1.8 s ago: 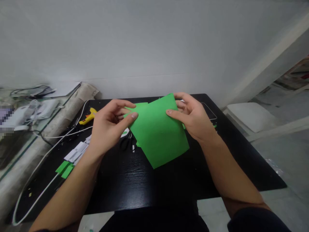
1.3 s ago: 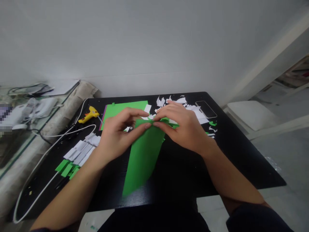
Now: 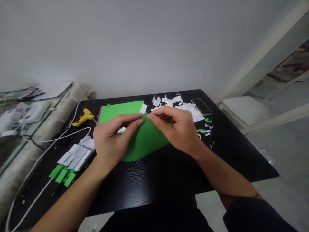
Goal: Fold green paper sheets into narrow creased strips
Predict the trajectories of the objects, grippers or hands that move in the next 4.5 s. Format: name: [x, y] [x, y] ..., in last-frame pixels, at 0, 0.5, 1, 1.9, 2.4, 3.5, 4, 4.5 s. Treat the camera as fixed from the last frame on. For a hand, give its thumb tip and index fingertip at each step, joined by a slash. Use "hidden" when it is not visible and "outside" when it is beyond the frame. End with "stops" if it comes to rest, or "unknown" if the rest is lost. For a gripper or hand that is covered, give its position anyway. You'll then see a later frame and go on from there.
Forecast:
green paper sheet: [145, 139] [145, 138] [145, 138] [143, 139] [139, 134] [130, 128] [137, 130] [140, 153]
left hand: [141, 121]/[142, 115] [140, 122]/[142, 116] [141, 121]/[144, 117] [139, 120]/[140, 116] [129, 114]/[129, 116] [103, 100]/[104, 101] [109, 104]/[110, 99] [141, 128]/[143, 132]
right hand: [149, 117]/[147, 119] [149, 117]/[147, 120] [150, 117]/[147, 121] [149, 117]/[142, 116] [149, 124]/[145, 115] [153, 105]/[157, 107] [153, 109]/[155, 108] [138, 133]/[137, 117]

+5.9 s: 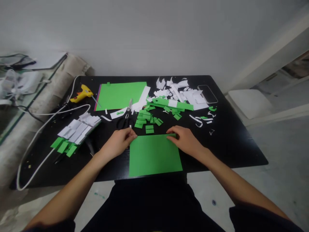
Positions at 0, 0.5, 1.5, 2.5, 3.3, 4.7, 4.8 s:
green paper sheet: [155, 155] [150, 157] [154, 155] [150, 158] [153, 156] [149, 165] [149, 164]
left hand: [137, 136]/[135, 140] [142, 148]/[145, 142] [151, 152]/[151, 139] [140, 153]/[136, 138] [140, 153]/[136, 138] [142, 141]/[137, 149] [139, 141]/[134, 149]
right hand: [168, 137]/[166, 135] [157, 152]/[150, 147] [163, 146]/[160, 140] [144, 139]/[149, 144] [168, 132]/[173, 143] [154, 147]/[158, 147] [154, 147]/[158, 148]

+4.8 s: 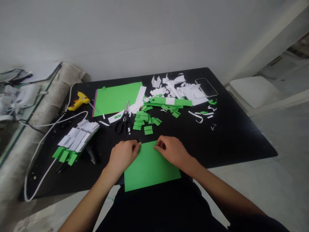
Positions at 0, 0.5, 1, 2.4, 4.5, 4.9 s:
green paper sheet: [151, 166] [150, 165] [150, 166] [149, 147] [146, 135] [148, 136]
left hand: [139, 143]/[135, 151] [126, 146]/[123, 156] [119, 147]/[115, 158] [132, 147]/[134, 144] [148, 155]/[147, 170] [145, 157]/[141, 171]
right hand: [154, 148]/[158, 148] [154, 148]/[158, 149] [156, 149]/[158, 150] [164, 134]/[163, 129] [150, 145]/[149, 161] [150, 147]/[151, 163]

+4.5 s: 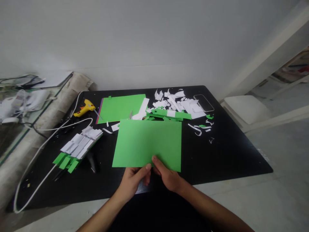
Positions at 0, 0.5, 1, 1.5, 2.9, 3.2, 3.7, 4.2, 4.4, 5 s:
green paper sheet: [148, 144] [150, 146] [157, 142] [156, 142] [149, 141] [149, 141] [148, 140] [146, 143] [143, 153] [148, 154]
left hand: [150, 165]/[148, 181] [147, 167]/[141, 182] [127, 160]/[125, 174] [129, 151]/[128, 144] [130, 152]/[121, 142] [128, 152]/[122, 145] [128, 154]/[128, 156] [116, 144]/[133, 160] [115, 140]/[132, 147] [131, 150]/[131, 141]

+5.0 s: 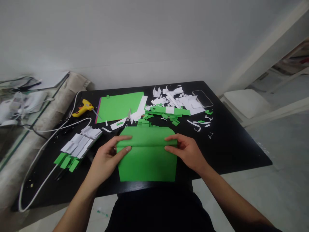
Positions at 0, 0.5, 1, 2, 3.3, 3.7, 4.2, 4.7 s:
green paper sheet: [147, 151] [148, 145] [152, 141] [147, 172] [152, 170] [150, 170] [148, 171] [151, 169]
left hand: [131, 148]/[130, 139] [132, 152]/[130, 143] [128, 149]/[128, 146] [134, 150]/[133, 148] [153, 163]/[151, 148] [142, 165]/[139, 150] [139, 164]/[135, 151] [139, 164]/[135, 150]
right hand: [164, 149]/[164, 140] [170, 142]/[170, 139] [173, 144]/[174, 140] [169, 145]/[168, 148] [165, 158]/[153, 150] [164, 158]/[153, 150] [143, 153]/[144, 154] [160, 145]/[164, 153]

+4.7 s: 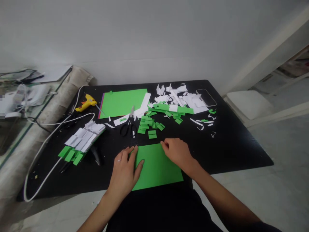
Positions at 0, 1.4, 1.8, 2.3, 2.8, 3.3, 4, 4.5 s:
green paper sheet: [154, 166] [153, 166] [152, 166] [149, 165] [152, 174] [150, 150] [150, 142] [170, 165]
left hand: [142, 160]/[138, 146] [129, 147]/[125, 156] [133, 148]/[129, 155] [140, 166]/[146, 157] [138, 183]/[146, 159] [136, 144]/[134, 143] [128, 141]/[119, 130] [145, 112]/[142, 100]
right hand: [163, 142]/[166, 151] [161, 147]/[164, 150] [164, 184]/[162, 170] [165, 171]/[167, 170] [165, 167]/[181, 162] [177, 136]/[174, 129] [172, 141]/[173, 133] [172, 137]/[154, 112]

